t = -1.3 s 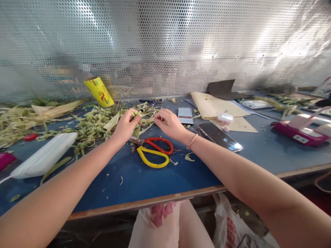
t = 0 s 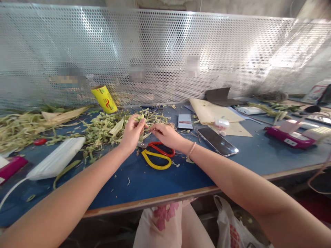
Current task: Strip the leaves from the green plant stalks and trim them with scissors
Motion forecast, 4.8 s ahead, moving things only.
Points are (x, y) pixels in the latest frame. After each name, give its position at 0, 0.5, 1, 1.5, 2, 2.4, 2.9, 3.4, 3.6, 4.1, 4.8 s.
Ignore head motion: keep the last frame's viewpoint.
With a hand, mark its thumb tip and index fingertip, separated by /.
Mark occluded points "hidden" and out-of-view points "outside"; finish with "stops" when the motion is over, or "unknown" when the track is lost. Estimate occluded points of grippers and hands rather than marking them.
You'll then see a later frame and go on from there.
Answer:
small green plant stalk: (140, 121) (145, 121) (148, 127) (147, 128) (151, 128) (152, 130) stops
left hand: (146, 119)/(142, 121) (150, 120)/(145, 123) (154, 126)/(146, 129) (155, 128)/(146, 130) (156, 133)/(150, 133) (157, 135)/(153, 134) (156, 131)/(156, 129) (154, 129)/(153, 131) (154, 129)/(153, 131) (155, 127)/(154, 128) (157, 133)/(150, 133)
right hand: (153, 132)/(150, 134) (148, 138)/(146, 139) (157, 127)/(153, 123) (168, 116)/(164, 113) (156, 129)/(154, 129) (156, 130)/(155, 133) stops

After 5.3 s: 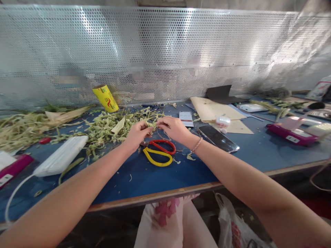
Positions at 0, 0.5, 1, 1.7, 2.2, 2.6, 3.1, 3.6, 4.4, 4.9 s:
right hand: (160, 125)/(156, 127) (160, 124)/(156, 127) (160, 126)/(156, 124) (157, 126)/(157, 128) (159, 125)/(157, 125) (161, 121)/(157, 124) (154, 130)/(158, 124) (156, 128)/(161, 129) (160, 123)/(159, 125) (162, 124)/(160, 123)

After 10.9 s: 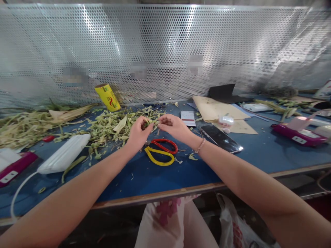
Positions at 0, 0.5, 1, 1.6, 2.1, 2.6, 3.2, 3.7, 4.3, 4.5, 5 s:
small green plant stalk: (152, 123) (154, 124) (155, 126) (155, 124) (154, 123) (155, 124) (155, 125) (154, 126) (154, 127) (154, 127) (157, 128)
left hand: (153, 124)/(149, 127) (157, 126)/(152, 128) (160, 129)/(156, 129) (158, 128)/(155, 128) (156, 126)/(152, 128) (156, 127)/(152, 128) (157, 127)/(153, 129) (157, 129)/(153, 129) (157, 129)/(155, 130) (157, 129)/(156, 130) (158, 131)/(158, 130)
right hand: (160, 126)/(158, 123) (161, 124)/(160, 128) (163, 123)/(165, 124) (163, 123)/(161, 125) (162, 120)/(161, 123) (162, 123)/(161, 122) (163, 125)/(157, 123) (158, 126)/(157, 122) (158, 127)/(160, 126) (158, 128)/(162, 127) (162, 126)/(163, 124)

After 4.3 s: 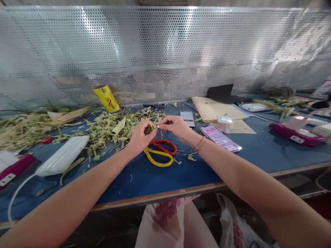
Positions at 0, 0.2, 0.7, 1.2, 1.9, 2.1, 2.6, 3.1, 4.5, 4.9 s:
left hand: (156, 130)/(154, 130) (156, 130)/(155, 130) (157, 132)/(157, 131) (156, 132)/(157, 131) (154, 129)/(153, 129) (154, 129)/(152, 129) (154, 127)/(150, 129) (153, 125)/(147, 126) (154, 126)/(149, 126) unknown
right hand: (156, 127)/(159, 127) (157, 129)/(161, 128) (161, 127)/(162, 124) (161, 126)/(159, 126) (160, 126)/(160, 126) (160, 126)/(161, 128) (159, 129)/(160, 132) (161, 131)/(160, 133) (158, 127)/(163, 133) (157, 127)/(162, 133)

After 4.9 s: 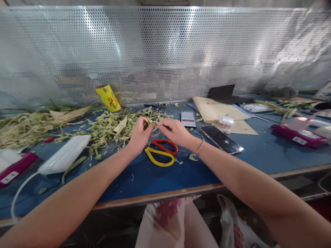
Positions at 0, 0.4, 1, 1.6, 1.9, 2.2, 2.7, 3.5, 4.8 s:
small green plant stalk: (151, 123) (150, 123) (152, 123) (156, 127) (160, 127) (157, 126) stops
right hand: (159, 127)/(164, 133) (159, 121)/(160, 127) (160, 120)/(161, 125) (160, 121)/(162, 125) (162, 120)/(164, 126) (162, 118)/(164, 125) (159, 122)/(159, 127) (161, 118)/(162, 124) (156, 120)/(157, 125)

